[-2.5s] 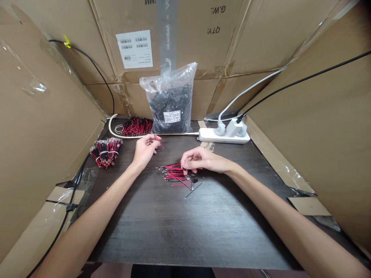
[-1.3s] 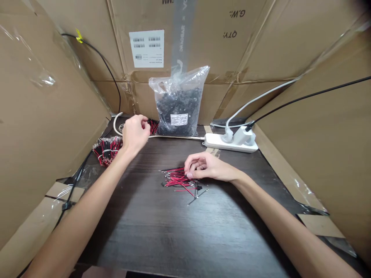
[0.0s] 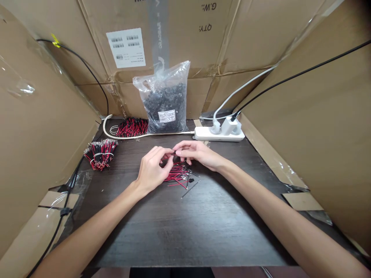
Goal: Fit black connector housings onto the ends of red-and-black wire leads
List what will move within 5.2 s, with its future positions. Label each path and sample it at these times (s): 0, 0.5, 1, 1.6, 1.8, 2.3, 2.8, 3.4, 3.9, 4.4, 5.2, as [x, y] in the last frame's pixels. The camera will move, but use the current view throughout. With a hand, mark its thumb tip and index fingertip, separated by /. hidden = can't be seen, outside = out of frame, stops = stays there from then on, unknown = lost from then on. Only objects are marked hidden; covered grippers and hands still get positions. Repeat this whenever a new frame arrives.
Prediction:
red lead with black connector: [174, 153] [173, 151] [174, 148] [176, 155] [174, 157] [163, 138] [163, 138] [171, 147] stops
short black wire: hidden hidden hidden hidden hidden [165, 165] [166, 165] [175, 154] [174, 150] stops
left hand: [171, 157]/[175, 155] [171, 155]/[173, 154] [168, 153]/[169, 152] [168, 151]/[167, 145] [174, 155]/[176, 149] [160, 141]/[159, 142] [160, 141]/[159, 142] [170, 150]/[164, 148] [170, 152]/[166, 148] [172, 153]/[168, 148] [171, 152]/[169, 147]
right hand: [176, 154]/[173, 152] [174, 153]/[175, 150] [179, 145]/[180, 142] [178, 151]/[175, 147] [175, 154]/[172, 147] [175, 169]/[183, 166] [174, 166]/[181, 168] [174, 156]/[176, 158] [175, 151]/[176, 151] [176, 149]/[174, 151] [177, 148]/[174, 150]

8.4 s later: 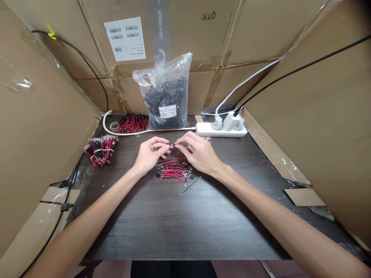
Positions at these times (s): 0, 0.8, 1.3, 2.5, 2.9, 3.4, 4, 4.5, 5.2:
left hand: [172, 147]/[168, 144] [174, 150]/[169, 148] [174, 152]/[170, 150] [175, 154]/[172, 152] [178, 155]/[172, 152] [175, 152]/[169, 150] [174, 152]/[169, 149] [171, 149]/[167, 146] [172, 149]/[168, 145]

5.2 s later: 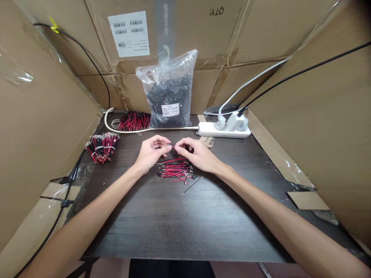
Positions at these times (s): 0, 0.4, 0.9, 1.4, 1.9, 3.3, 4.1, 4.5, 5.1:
left hand: [174, 148]/[170, 144] [173, 149]/[173, 145] [171, 148]/[170, 143] [169, 145]/[167, 142] [173, 146]/[170, 143] [173, 147]/[170, 145] [174, 147]/[171, 144] [172, 142]/[166, 141] [170, 140]/[164, 136]
right hand: [176, 147]/[174, 151] [177, 145]/[174, 148] [178, 144]/[176, 147] [180, 139]/[180, 137] [179, 139]/[181, 138] [176, 145]/[176, 148] [177, 144]/[176, 145] [177, 143]/[177, 145] [178, 139]/[180, 142]

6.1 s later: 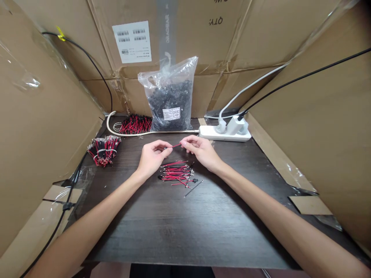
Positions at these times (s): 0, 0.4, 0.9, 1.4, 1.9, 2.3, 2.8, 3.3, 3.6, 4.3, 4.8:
red lead with black connector: [176, 145] [175, 145] [170, 146] [171, 144] [163, 137] [142, 132] hidden hidden hidden hidden hidden
short black wire: hidden hidden hidden hidden hidden [164, 165] [165, 165] [184, 152] [192, 149] [186, 155] [175, 158]
red lead with black connector: hidden hidden hidden hidden hidden [168, 179] [168, 179] [168, 179] [168, 180] [170, 182] [172, 157]
left hand: [174, 150]/[173, 149] [173, 149]/[171, 147] [169, 146]/[163, 138] [176, 150]/[172, 148] [164, 142]/[163, 140] [144, 133]/[142, 128] [140, 122]/[142, 117] [161, 148]/[164, 147] [176, 177]/[172, 174] [160, 180]/[162, 181] [172, 159]/[170, 158]
right hand: [180, 143]/[181, 145] [180, 143]/[180, 145] [177, 150]/[176, 151] [176, 150]/[175, 154] [172, 163]/[174, 161] [175, 167]/[175, 165] [176, 163]/[176, 165] [182, 147]/[180, 149] [188, 142]/[185, 144] [181, 150]/[180, 153] [175, 160]/[177, 161]

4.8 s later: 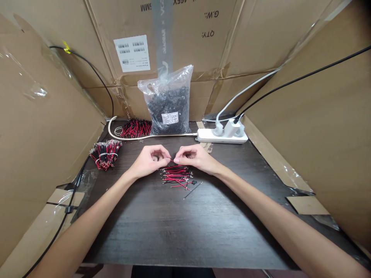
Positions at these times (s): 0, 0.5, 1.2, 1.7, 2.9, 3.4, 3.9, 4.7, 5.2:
red lead with black connector: [171, 160] [171, 154] [172, 152] [173, 152] [173, 151] [172, 150] [172, 149] [172, 151] [172, 152]
left hand: [171, 161]/[169, 160] [171, 154]/[170, 152] [171, 154]/[171, 151] [173, 157]/[172, 149] [172, 153]/[170, 157] [171, 150]/[168, 157] [168, 150]/[166, 154] [172, 155]/[169, 157] [169, 156]/[168, 156]
right hand: [174, 163]/[176, 163] [173, 161]/[173, 158] [174, 154]/[173, 153] [175, 151]/[174, 152] [176, 150]/[175, 152] [178, 147]/[177, 149] [179, 147]/[178, 150] [176, 150]/[175, 152] [176, 148]/[177, 153]

